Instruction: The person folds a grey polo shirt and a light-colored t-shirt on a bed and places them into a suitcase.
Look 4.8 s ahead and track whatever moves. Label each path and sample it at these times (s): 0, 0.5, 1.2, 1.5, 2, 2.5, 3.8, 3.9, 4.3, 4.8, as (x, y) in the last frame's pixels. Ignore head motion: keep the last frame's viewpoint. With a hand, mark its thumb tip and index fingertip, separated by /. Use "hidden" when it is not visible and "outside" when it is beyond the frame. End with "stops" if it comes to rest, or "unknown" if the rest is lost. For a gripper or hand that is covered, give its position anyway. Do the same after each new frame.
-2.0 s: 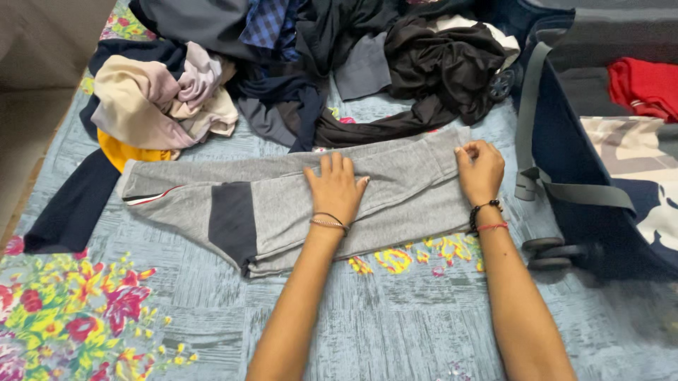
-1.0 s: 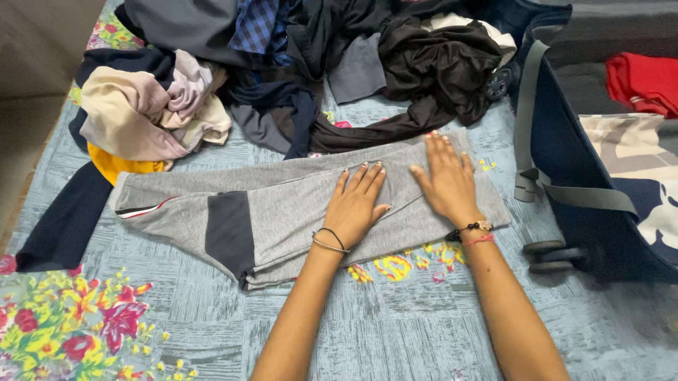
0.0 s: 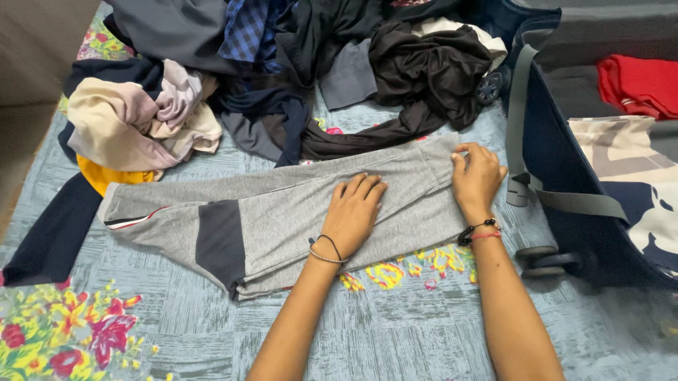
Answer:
grey long-sleeved polo shirt: (305, 220) (304, 221) (305, 218) (305, 219) (302, 220) (312, 222) (312, 225) (310, 224) (303, 226) (328, 217)
left hand: (379, 206)/(385, 184) (382, 209)/(384, 180) (381, 208)/(381, 179) (381, 209)/(380, 180) (375, 217)/(361, 181) (292, 229)/(290, 190) (132, 220)/(115, 212) (125, 221)/(125, 212) (155, 221)/(118, 187) (223, 209)/(179, 149)
right hand: (454, 156)/(457, 150) (416, 166)/(434, 137) (443, 169)/(469, 167) (449, 169)/(472, 157) (385, 188)/(387, 162) (363, 210)/(364, 173) (195, 268)/(177, 241) (195, 269)/(176, 240) (196, 267)/(179, 234) (231, 205)/(238, 177)

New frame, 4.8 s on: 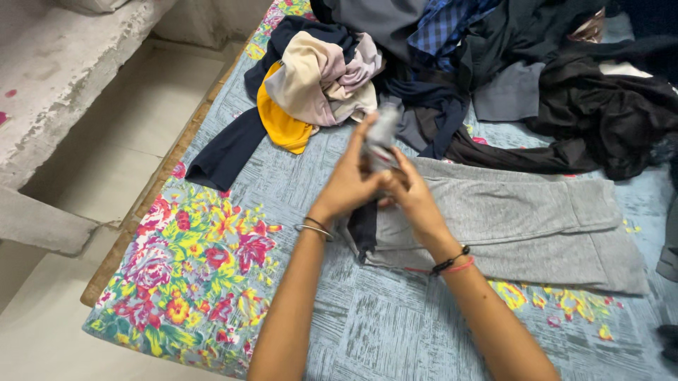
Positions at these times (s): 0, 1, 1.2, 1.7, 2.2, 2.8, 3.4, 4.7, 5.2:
grey long-sleeved polo shirt: (477, 217) (521, 222) (524, 220) (533, 224) (532, 222) (525, 225) (529, 226) (508, 211) (517, 206)
left hand: (382, 177)/(373, 113) (464, 247)/(475, 203) (472, 242)/(483, 202) (507, 210)/(494, 178) (505, 212)/(485, 176) (471, 188)/(450, 159) (478, 196)/(477, 162) (444, 181)/(427, 141) (435, 233)/(442, 155)
right hand: (385, 176)/(390, 154) (552, 191)/(554, 177) (590, 192)/(592, 180) (611, 203)/(623, 190) (628, 199)/(668, 177) (592, 200)/(614, 180) (612, 209)/(626, 206) (600, 216)/(610, 203) (606, 266)/(606, 210)

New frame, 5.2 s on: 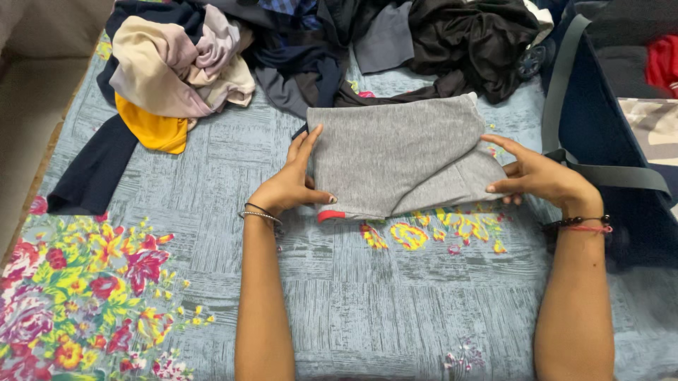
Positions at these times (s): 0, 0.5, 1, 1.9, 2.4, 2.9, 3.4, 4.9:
grey long-sleeved polo shirt: (400, 157) (396, 159) (397, 158) (393, 162) (381, 168) (396, 165) (395, 157) (408, 164)
left hand: (330, 204)/(318, 124) (354, 153)/(348, 131) (352, 171)/(329, 136) (334, 167)/(328, 119) (331, 165)/(318, 117) (376, 169)/(351, 112) (433, 172)/(414, 117) (421, 195)/(392, 127)
right hand: (487, 192)/(481, 139) (400, 170)/(411, 130) (399, 174)/(410, 137) (362, 155)/(362, 127) (346, 166)/(342, 141) (388, 196)/(375, 180) (431, 183)/(426, 154) (421, 170)/(434, 136)

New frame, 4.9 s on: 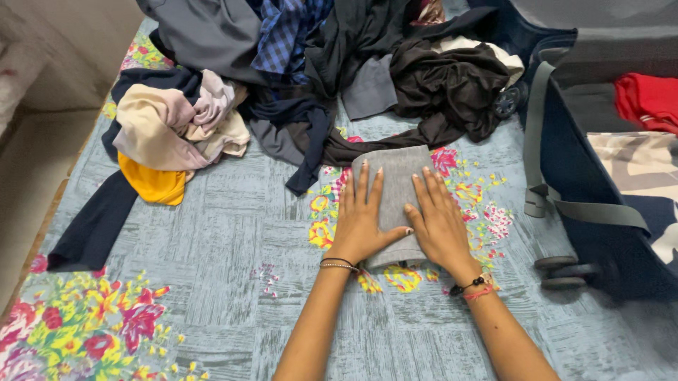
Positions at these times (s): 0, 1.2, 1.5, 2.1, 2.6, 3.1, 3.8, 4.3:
grey long-sleeved polo shirt: (394, 203) (403, 204) (427, 180) (402, 196) (404, 198) stops
left hand: (409, 232)/(377, 169) (386, 271)/(356, 187) (379, 232)/(355, 178) (363, 218)/(351, 181) (364, 227)/(357, 178) (379, 239)/(389, 211) (382, 236)/(370, 230) (412, 191)/(402, 164)
right hand: (408, 209)/(417, 176) (432, 199)/(422, 201) (443, 174)/(454, 141) (428, 233)/(405, 207) (456, 229)/(448, 215) (429, 238)/(428, 217) (427, 239)/(433, 234) (423, 214)/(429, 204)

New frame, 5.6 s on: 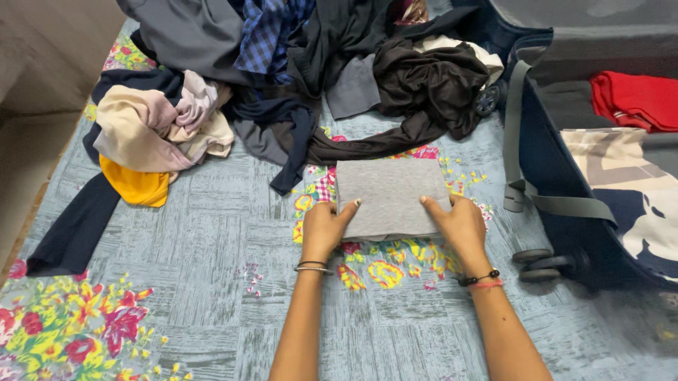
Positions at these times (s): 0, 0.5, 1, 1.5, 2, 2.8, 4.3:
grey long-sleeved polo shirt: (391, 198) (391, 200) (393, 199) (471, 183) outside (676, 150) outside
left hand: (357, 205)/(335, 224) (349, 208)/(336, 174) (355, 206)/(356, 182) (401, 193)/(402, 163) (647, 127)/(650, 84) (644, 172)/(639, 140) (550, 147)/(555, 99)
right hand: (423, 200)/(446, 203) (441, 192)/(437, 189) (434, 197)/(428, 185) (513, 196)/(516, 162) outside outside (548, 141)/(562, 98)

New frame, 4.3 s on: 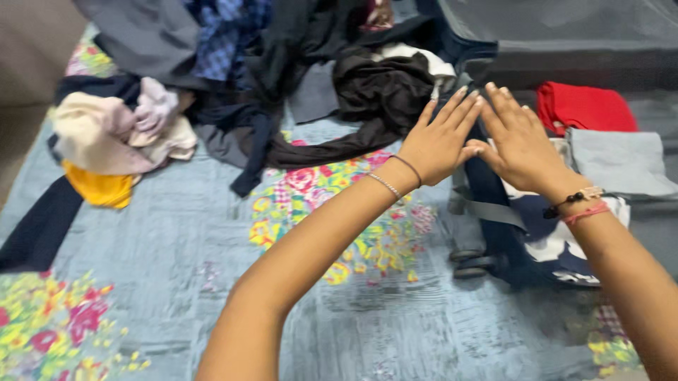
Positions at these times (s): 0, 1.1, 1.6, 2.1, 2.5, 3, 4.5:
cream and lilac t-shirt: (122, 129) (100, 167) (88, 195) (163, 216) (213, 199) (289, 189) (301, 212)
navy and yellow garment: (95, 187) (95, 187) (95, 187) (95, 187) (90, 184) (64, 204) (64, 204)
left hand: (475, 152)/(476, 102) (89, 185)/(52, 147) (129, 237)/(121, 212) (143, 205)/(124, 194) (156, 169)/(111, 141) (346, 284)/(348, 250) (257, 210)/(241, 177)
right hand: (473, 147)/(483, 101) (167, 187)/(162, 144) (133, 180)/(117, 139) (208, 200)/(188, 166) (279, 183)/(265, 138) (303, 172)/(281, 119) (316, 195)/(318, 175)

